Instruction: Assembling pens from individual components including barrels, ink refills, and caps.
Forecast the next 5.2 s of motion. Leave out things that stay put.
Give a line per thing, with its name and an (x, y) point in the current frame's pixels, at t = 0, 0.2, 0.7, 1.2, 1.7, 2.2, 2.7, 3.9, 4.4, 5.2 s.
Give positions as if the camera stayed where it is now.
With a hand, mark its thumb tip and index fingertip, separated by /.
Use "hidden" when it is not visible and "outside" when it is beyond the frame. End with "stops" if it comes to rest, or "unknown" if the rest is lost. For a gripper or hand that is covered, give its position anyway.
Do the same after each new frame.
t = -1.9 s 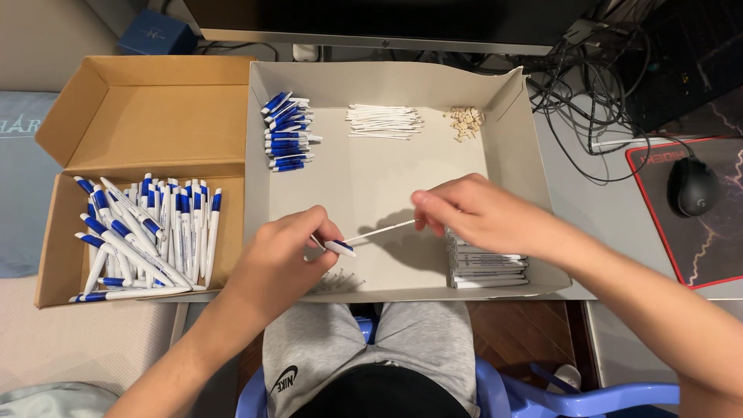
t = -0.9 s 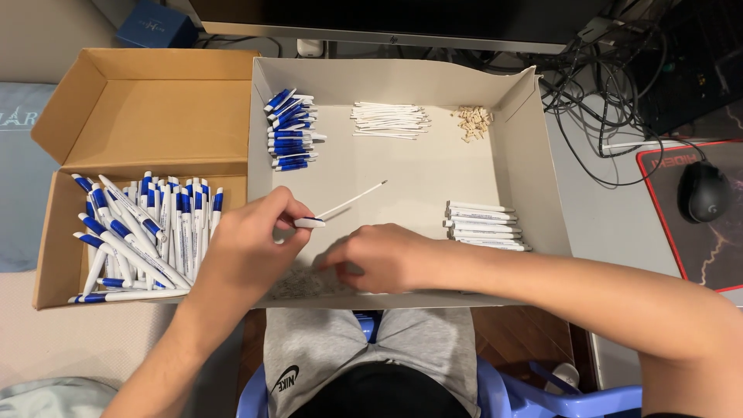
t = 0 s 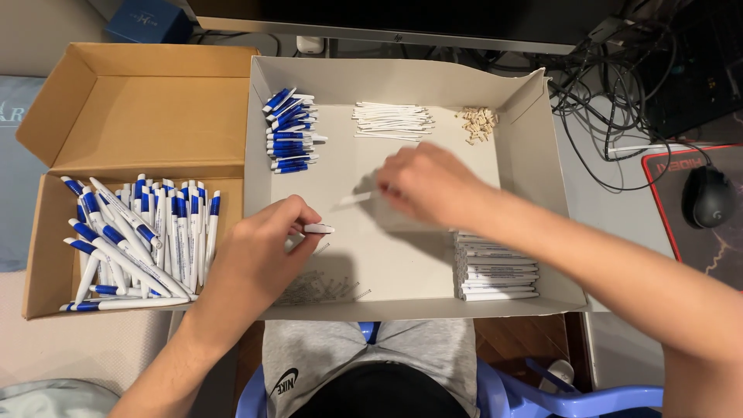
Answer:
blue and white pen cap: (317, 229) (320, 229) (321, 228) (362, 203) (390, 209) (415, 208) (422, 205) (309, 141) (290, 124) hidden
thin white ink refill: (366, 196) (393, 158) (384, 135) hidden hidden hidden hidden hidden hidden hidden
left hand: (316, 236)/(313, 232) (316, 238)/(312, 232) (316, 238)/(313, 232) (351, 214)/(362, 204) (378, 216)/(389, 206) (412, 212)/(430, 200) (409, 202)/(436, 195) (296, 146)/(294, 141) (284, 129)/(283, 123) (203, 172)/(194, 180)
right hand: (389, 199)/(386, 193) (408, 158)/(409, 158) (405, 139)/(417, 136) (422, 199)/(397, 201) (416, 219)/(393, 213) (421, 231)/(399, 227) (419, 223)/(400, 225) (490, 131)/(493, 131) (486, 183)/(481, 173) (504, 223)/(495, 214)

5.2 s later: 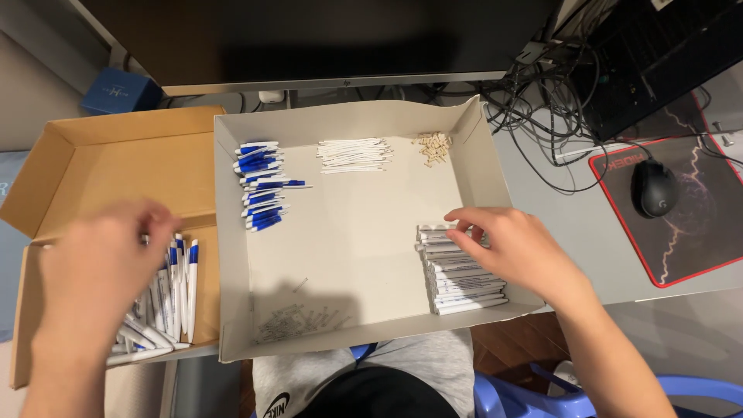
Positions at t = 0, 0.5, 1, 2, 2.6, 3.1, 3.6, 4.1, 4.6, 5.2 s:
white pen barrel: hidden hidden hidden (178, 279) (371, 271) (399, 274) (403, 272) (404, 282) stops
blue and white pen cap: hidden hidden hidden (157, 231) (302, 288) (341, 281) (347, 279) (348, 285) (350, 293) (343, 285)
left hand: (172, 222)/(164, 230) (198, 266)/(178, 266) (199, 261)/(182, 273) (171, 255)/(160, 264) (327, 299)/(326, 282) (347, 292)/(350, 270) (350, 292)/(355, 277) (349, 292)/(353, 281) (352, 301)/(355, 290) (345, 295)/(349, 282)
right hand: (455, 235)/(449, 227) (450, 235)/(448, 232) (449, 236)/(450, 235) (450, 237)/(451, 234) (425, 281)/(420, 230) (415, 275)/(405, 272) (416, 274)/(407, 277) (420, 270)/(434, 307) (422, 274)/(429, 302) (424, 263)/(443, 299)

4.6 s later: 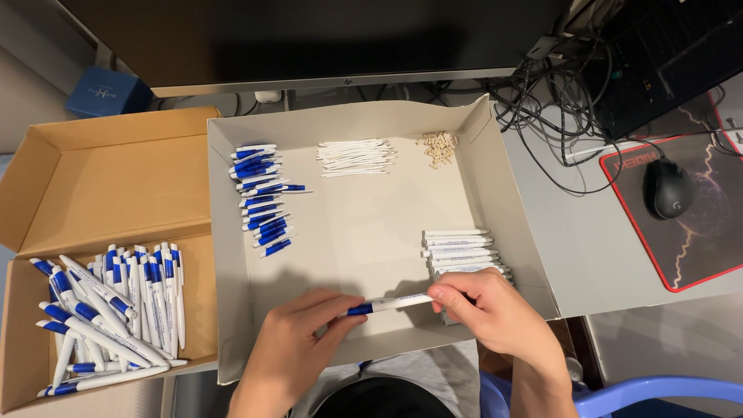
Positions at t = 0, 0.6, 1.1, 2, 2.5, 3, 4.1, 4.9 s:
blue and white pen cap: (358, 310) (351, 302) (346, 299) (348, 310) (348, 312) stops
left hand: (360, 319)/(363, 307) (352, 313)/(357, 298) (347, 311)/(354, 299) (359, 319)/(367, 303) stops
right hand: (433, 288)/(440, 317) (435, 277)/(456, 315) (437, 277)/(444, 313) (428, 296)/(433, 316) (426, 301)/(434, 323) (423, 306)/(427, 323) (422, 309)/(416, 317) (421, 307)/(413, 316)

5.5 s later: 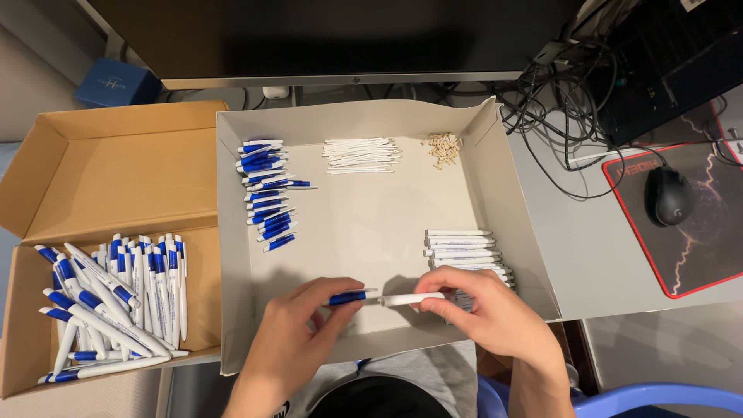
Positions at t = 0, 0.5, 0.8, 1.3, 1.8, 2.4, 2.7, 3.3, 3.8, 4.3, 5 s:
white pen barrel: (421, 298) (419, 294) (422, 295) (426, 283) (419, 295) (401, 301) (407, 286) (457, 159) (456, 174) (446, 223) (397, 281)
blue and white pen cap: (347, 297) (349, 307) (343, 294) (321, 272) (344, 277) (361, 277) (348, 269) (281, 254) (258, 195) hidden hidden
left hand: (356, 308)/(362, 292) (352, 312)/(349, 307) (348, 303)/(348, 289) (329, 286)/(335, 268) (347, 285)/(343, 274) (355, 285)/(374, 247) (345, 280)/(347, 265) (274, 269)/(292, 244) (249, 207)/(252, 197) (239, 214)/(256, 218) (376, 289)/(383, 270)
right hand: (423, 300)/(419, 303) (423, 298)/(424, 300) (424, 299)/(425, 300) (435, 283)/(420, 287) (395, 238)/(415, 276) (383, 249)/(342, 292) (385, 242)/(371, 284) (446, 122)/(445, 144) (436, 139)/(441, 168) (421, 220)/(411, 226) (398, 274)/(392, 269)

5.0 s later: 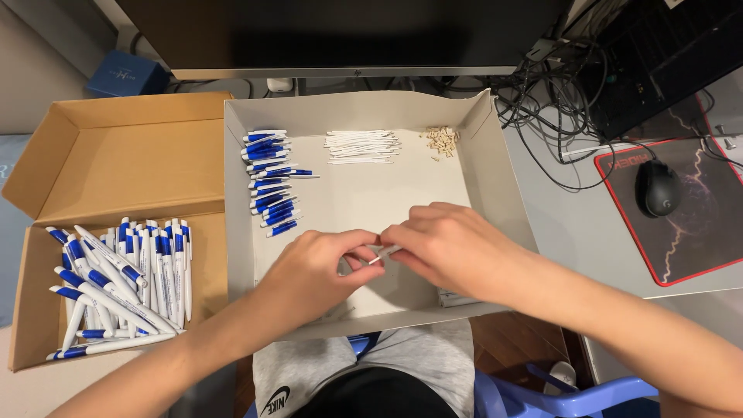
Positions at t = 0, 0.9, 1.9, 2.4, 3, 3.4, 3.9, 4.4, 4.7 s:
white pen barrel: (397, 247) (429, 243) (457, 236) (451, 213) stops
thin white ink refill: (375, 260) (365, 264) (345, 257) (349, 257) (361, 260) (364, 269) (365, 265) (347, 238) (344, 236)
small metal spring: hidden hidden (373, 244) (376, 247) (392, 252) (391, 265) (398, 256) (399, 253) hidden
left hand: (377, 268)/(384, 251) (332, 278)/(339, 283) (308, 275)/(317, 271) (311, 274)/(319, 271) (319, 274)/(322, 275) (330, 279)/(336, 277) (327, 277)/(328, 282) (314, 261)/(316, 261) (311, 259)/(312, 262)
right hand: (397, 253)/(391, 248) (413, 252)/(409, 238) (455, 252)/(450, 247) (448, 244)/(446, 237) (404, 254)/(402, 252) (394, 262)/(403, 280) (396, 262)/(402, 262) (407, 256)/(406, 256) (373, 276)/(381, 281)

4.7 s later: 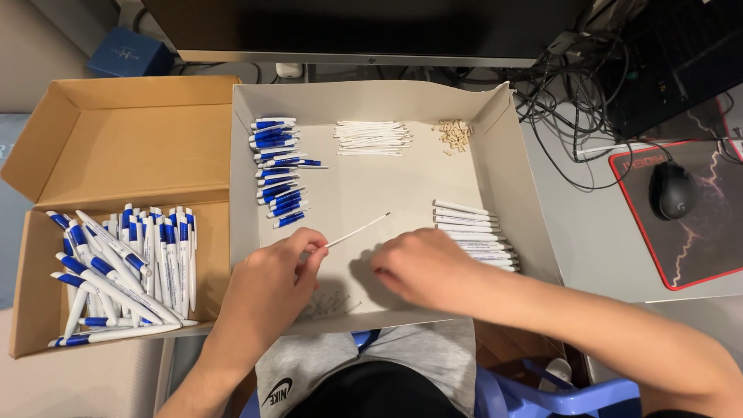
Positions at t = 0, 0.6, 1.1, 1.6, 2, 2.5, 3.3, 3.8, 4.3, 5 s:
thin white ink refill: (355, 231) (345, 244) (355, 225) (384, 151) (380, 167) (387, 168) stops
white pen with blue cap: hidden hidden hidden hidden hidden hidden (258, 240) (386, 259) (387, 257) (391, 245)
left hand: (320, 253)/(320, 256) (316, 255)/(315, 262) (321, 260)/(321, 260) (312, 267)/(328, 263) (307, 280)/(317, 281) (184, 244)/(171, 235) (274, 250)/(270, 233) (376, 271)/(367, 271) (371, 269)/(374, 259) (358, 258)/(366, 247)
right hand: (382, 272)/(389, 277) (363, 240)/(358, 229) (380, 213)/(387, 216) (401, 145)/(408, 157) (400, 165)/(399, 169) (435, 221)/(429, 221) (421, 239)/(404, 224) (415, 264)/(399, 259) (413, 261)/(397, 254) (415, 252)/(403, 235)

